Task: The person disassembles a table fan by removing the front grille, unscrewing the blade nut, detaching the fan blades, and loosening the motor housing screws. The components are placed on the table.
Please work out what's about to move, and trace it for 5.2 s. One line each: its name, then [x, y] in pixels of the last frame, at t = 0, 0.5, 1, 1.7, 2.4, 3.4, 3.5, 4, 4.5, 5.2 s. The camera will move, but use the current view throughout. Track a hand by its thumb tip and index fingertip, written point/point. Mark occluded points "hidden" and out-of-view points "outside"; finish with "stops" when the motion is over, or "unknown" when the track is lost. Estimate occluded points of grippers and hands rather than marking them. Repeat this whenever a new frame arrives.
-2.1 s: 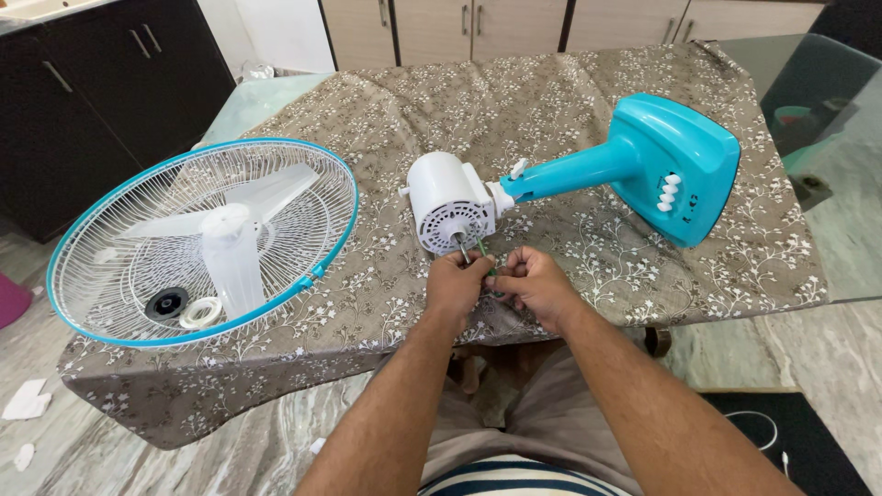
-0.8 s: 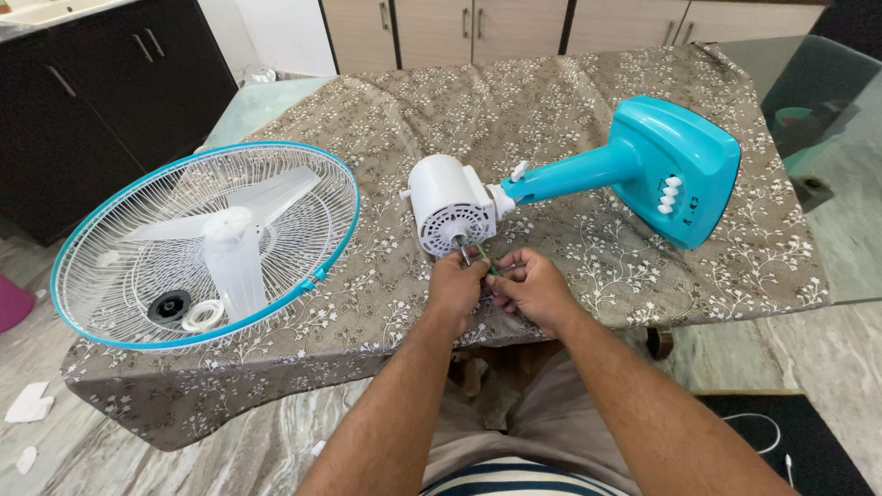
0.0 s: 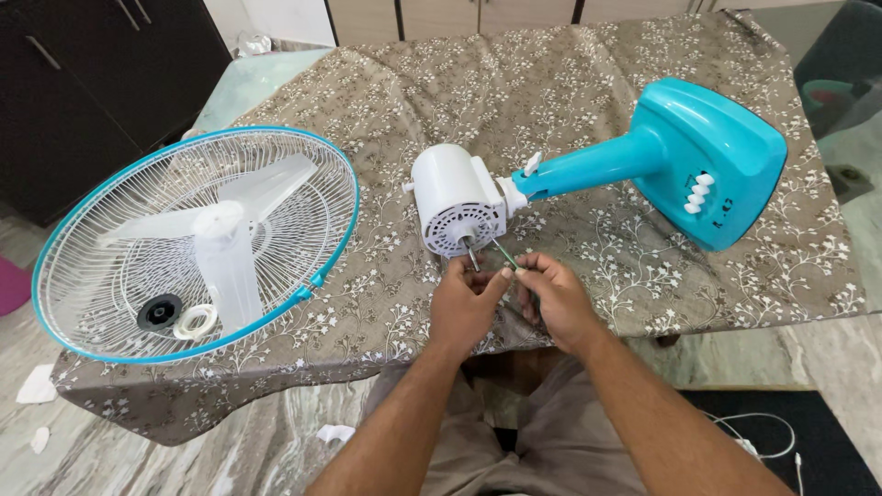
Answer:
green-handled screwdriver: [513, 263] [509, 265] [508, 270] [513, 222] [509, 216] [506, 206] [502, 212] [504, 205] [510, 209] [510, 217]
left hand: [507, 274]/[487, 263] [499, 277]/[491, 273] [491, 283]/[484, 281] [452, 240]/[413, 203] [456, 241]/[424, 205] [459, 246]/[421, 205] [458, 244]/[422, 202] [459, 245]/[421, 200] [461, 243]/[420, 198] [497, 262]/[419, 198]
right hand: [520, 269]/[515, 273] [516, 268]/[512, 280] [514, 273]/[505, 282] [518, 230]/[516, 219] [518, 231]/[512, 214] [514, 221]/[510, 203] [515, 223]/[511, 204] [517, 226]/[511, 205] [520, 220]/[514, 205] [520, 224]/[516, 211]

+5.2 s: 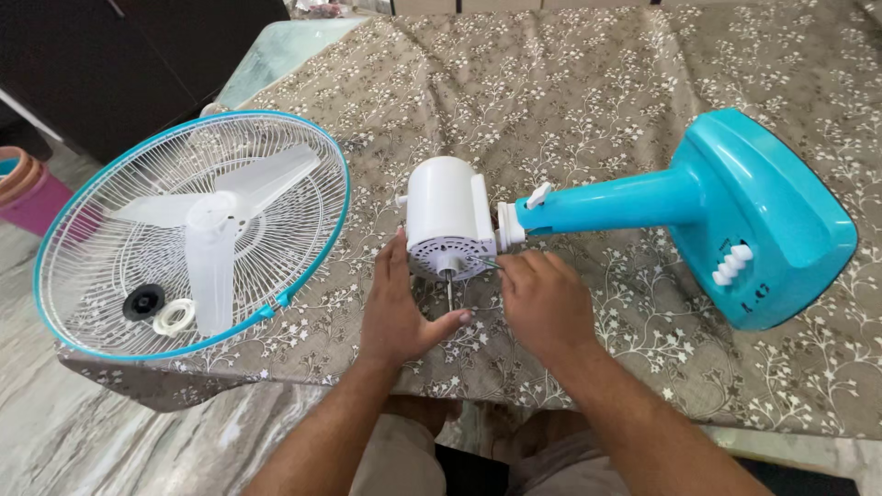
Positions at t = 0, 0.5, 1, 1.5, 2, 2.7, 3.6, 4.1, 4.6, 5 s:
green-handled screwdriver: [495, 266] [491, 266] [493, 264] [500, 257] [531, 322] [539, 314] [533, 320] [440, 350] [442, 347] [434, 345]
left hand: [471, 314]/[399, 230] [463, 314]/[398, 235] [462, 320]/[393, 242] [456, 320]/[393, 243] [441, 300]/[396, 269] [461, 295]/[469, 313] [416, 312]/[395, 291] [411, 305]/[397, 291] [414, 307]/[395, 296] [415, 309]/[395, 298]
right hand: [504, 276]/[503, 260] [504, 275]/[498, 261] [510, 271]/[500, 258] [507, 260]/[504, 256] [536, 326]/[543, 328] [542, 319]/[547, 319] [533, 327]/[540, 312] [442, 363]/[448, 351] [433, 348]/[433, 338] [427, 351]/[427, 343]

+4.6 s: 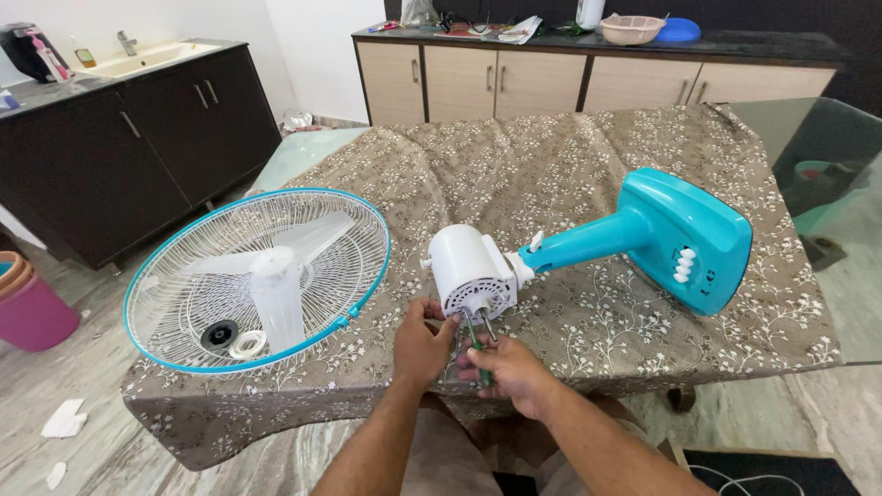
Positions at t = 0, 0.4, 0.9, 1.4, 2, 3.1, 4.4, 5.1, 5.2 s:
green-handled screwdriver: [480, 353] [474, 349] [474, 347] [478, 357] [471, 353] [471, 356] [477, 344] [475, 335] [475, 335]
left hand: [455, 317]/[437, 312] [457, 317]/[438, 313] [459, 317]/[436, 321] [475, 320]/[468, 342] [469, 314]/[471, 338] [474, 323]/[462, 340] [450, 317]/[437, 301] [452, 319]/[444, 308] [453, 319]/[444, 308]
right hand: [473, 352]/[470, 348] [470, 353]/[466, 350] [469, 351]/[467, 351] [471, 351]/[467, 356] [471, 358]/[466, 348] [469, 358]/[475, 348] [477, 333]/[475, 337] [468, 339]/[480, 343] [468, 340]/[481, 341]

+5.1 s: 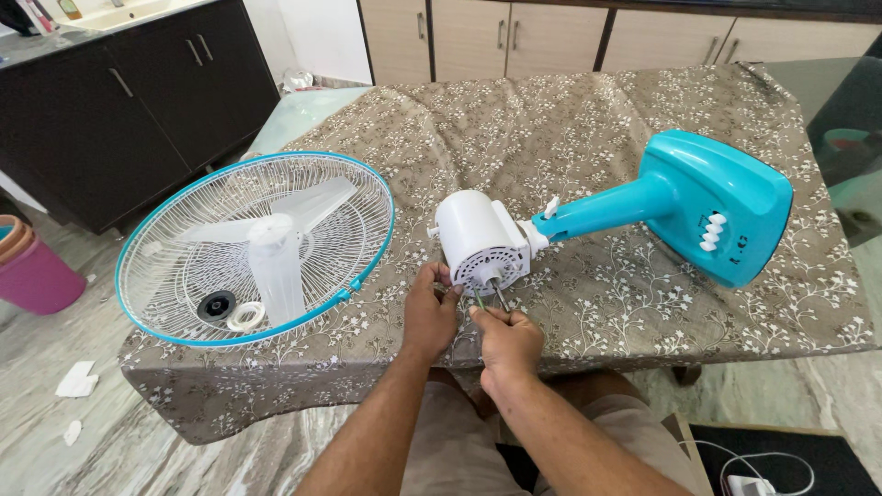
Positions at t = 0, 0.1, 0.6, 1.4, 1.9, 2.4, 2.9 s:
green-handled screwdriver: [481, 304] [482, 305] [481, 306] [481, 317] [480, 312] [471, 313] [469, 317]
right hand: [474, 309]/[487, 313] [474, 310]/[487, 311] [472, 308]/[486, 316] [493, 319]/[476, 320] [470, 326]/[475, 316] [476, 327]/[467, 323] [472, 323]/[469, 324]

